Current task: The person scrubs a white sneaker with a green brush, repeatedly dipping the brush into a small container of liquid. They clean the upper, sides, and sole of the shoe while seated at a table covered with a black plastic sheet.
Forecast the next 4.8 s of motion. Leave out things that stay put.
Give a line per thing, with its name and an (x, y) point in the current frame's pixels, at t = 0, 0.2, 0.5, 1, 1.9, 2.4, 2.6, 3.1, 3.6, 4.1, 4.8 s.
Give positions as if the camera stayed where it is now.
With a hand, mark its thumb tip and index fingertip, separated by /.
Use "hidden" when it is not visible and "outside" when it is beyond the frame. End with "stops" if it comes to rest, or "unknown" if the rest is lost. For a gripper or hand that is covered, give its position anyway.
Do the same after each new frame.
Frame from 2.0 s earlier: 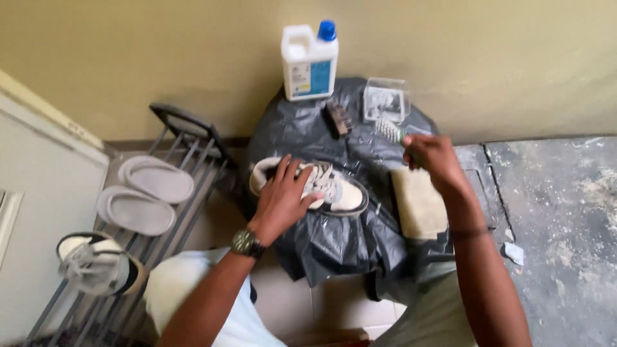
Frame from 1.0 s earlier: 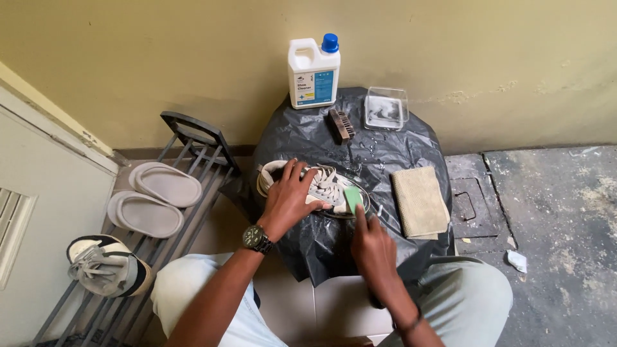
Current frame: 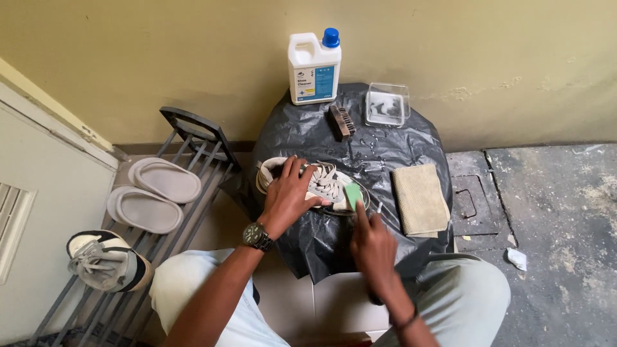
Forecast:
white sneaker with black trim: (312, 185) (313, 186) (313, 186) (313, 186) (312, 185) (312, 185) (312, 185) (312, 185) (312, 185) (312, 187) (314, 198)
green scrub brush: (358, 202) (354, 214) (347, 206) (340, 200) (365, 190) (375, 202) (374, 210) (373, 215) (372, 202) (369, 200) (383, 175)
left hand: (325, 201)/(314, 170) (326, 200)/(314, 167) (324, 201)/(314, 170) (325, 202)/(314, 171) (326, 197)/(314, 169) (326, 199)/(313, 170) (323, 199)/(313, 170) (324, 198)/(312, 170) (333, 192)/(308, 169) (317, 211)/(313, 173) (330, 194)/(315, 178)
right hand: (358, 223)/(356, 203) (354, 236)/(356, 215) (345, 226)/(347, 209) (339, 225)/(341, 203) (365, 210)/(361, 189) (374, 222)/(376, 204) (374, 232)/(377, 214) (368, 233)/(374, 222) (366, 221)/(374, 209) (358, 224)/(371, 208) (389, 193)/(387, 173)

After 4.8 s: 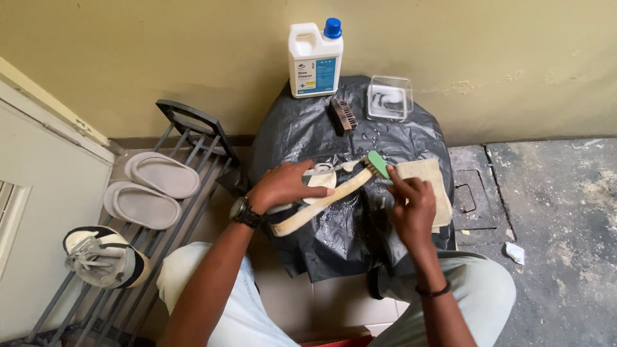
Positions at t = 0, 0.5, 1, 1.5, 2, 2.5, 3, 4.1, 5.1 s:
green scrub brush: (385, 171) (382, 160) (372, 161) (361, 167) (358, 168) (358, 169) (359, 171) (360, 173) (374, 160)
left hand: (331, 191)/(315, 174) (329, 205)/(327, 162) (324, 204)/(326, 164) (324, 202)/(327, 166) (323, 202)/(328, 166) (324, 203)/(330, 166) stops
right hand: (390, 189)/(388, 168) (387, 169)/(386, 156) (378, 170)/(380, 156) (365, 175)/(366, 166) (362, 178)/(363, 167) (362, 176)/(363, 168) (363, 182)/(365, 170) (361, 181)/(364, 169) (377, 166)/(380, 156)

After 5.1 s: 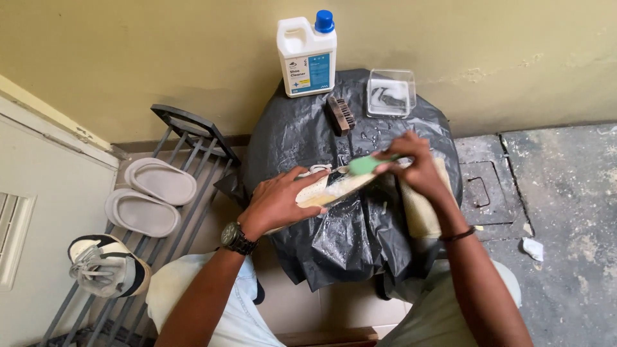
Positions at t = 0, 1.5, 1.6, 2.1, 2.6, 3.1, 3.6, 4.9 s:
green scrub brush: (372, 164) (382, 160) (378, 163) (371, 166) (368, 168) (377, 163) (385, 156) (381, 163)
right hand: (375, 170)/(379, 160) (386, 167)/(390, 155) (381, 170)/(384, 159) (375, 172)/(379, 164) (371, 176)/(377, 170) (382, 169)/(385, 158) (390, 163)/(392, 153) (386, 169)/(388, 157)

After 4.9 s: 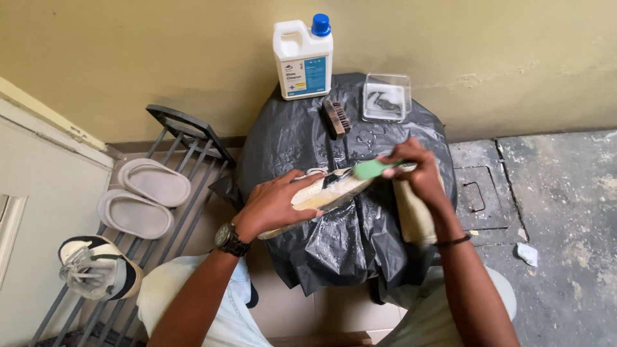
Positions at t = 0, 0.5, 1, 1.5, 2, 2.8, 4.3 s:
green scrub brush: (377, 168) (377, 167) (371, 169) (372, 168) (374, 170) (346, 193) (347, 187)
right hand: (382, 173)/(384, 162) (382, 172)/(383, 162) (375, 176)/(378, 166) (377, 174)/(379, 165) (379, 175)/(381, 166) (347, 202)/(350, 192) (350, 195)/(354, 186)

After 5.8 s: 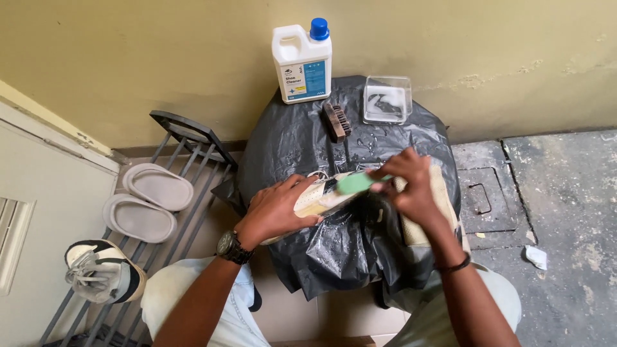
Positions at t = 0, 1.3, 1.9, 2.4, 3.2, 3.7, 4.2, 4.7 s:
green scrub brush: (362, 180) (342, 195) (354, 186) (346, 194) (386, 166) (389, 164) (385, 167) (377, 174)
right hand: (367, 189)/(372, 182) (343, 203)/(349, 195) (356, 197)/(360, 186) (348, 203)/(353, 193) (392, 171)/(393, 162) (395, 169)/(396, 160) (390, 173)/(392, 164) (380, 180)/(384, 171)

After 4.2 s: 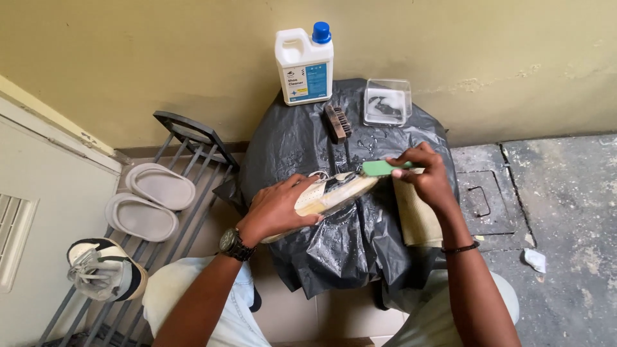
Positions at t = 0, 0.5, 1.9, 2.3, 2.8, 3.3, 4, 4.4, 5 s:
white sneaker with black trim: (310, 202) (311, 203) (312, 204) (311, 204) (311, 203) (318, 199) (319, 207) (295, 209) (301, 194)
green scrub brush: (386, 168) (377, 174) (367, 169) (382, 165) (379, 169) (394, 170) (358, 176) (316, 178) (303, 173)
left hand: (317, 220)/(318, 178) (318, 220)/(319, 177) (317, 221)/(318, 179) (318, 221)/(319, 178) (320, 221)/(320, 176) (351, 211)/(351, 180) (311, 211)/(312, 171) (299, 212)/(293, 173) (288, 187)/(283, 156)
right hand: (390, 174)/(392, 165) (380, 180)/(384, 171) (369, 175)/(374, 170) (387, 170)/(389, 164) (384, 174)/(387, 166) (398, 174)/(400, 165) (366, 186)/(368, 177) (346, 194)/(327, 183) (336, 185)/(311, 175)

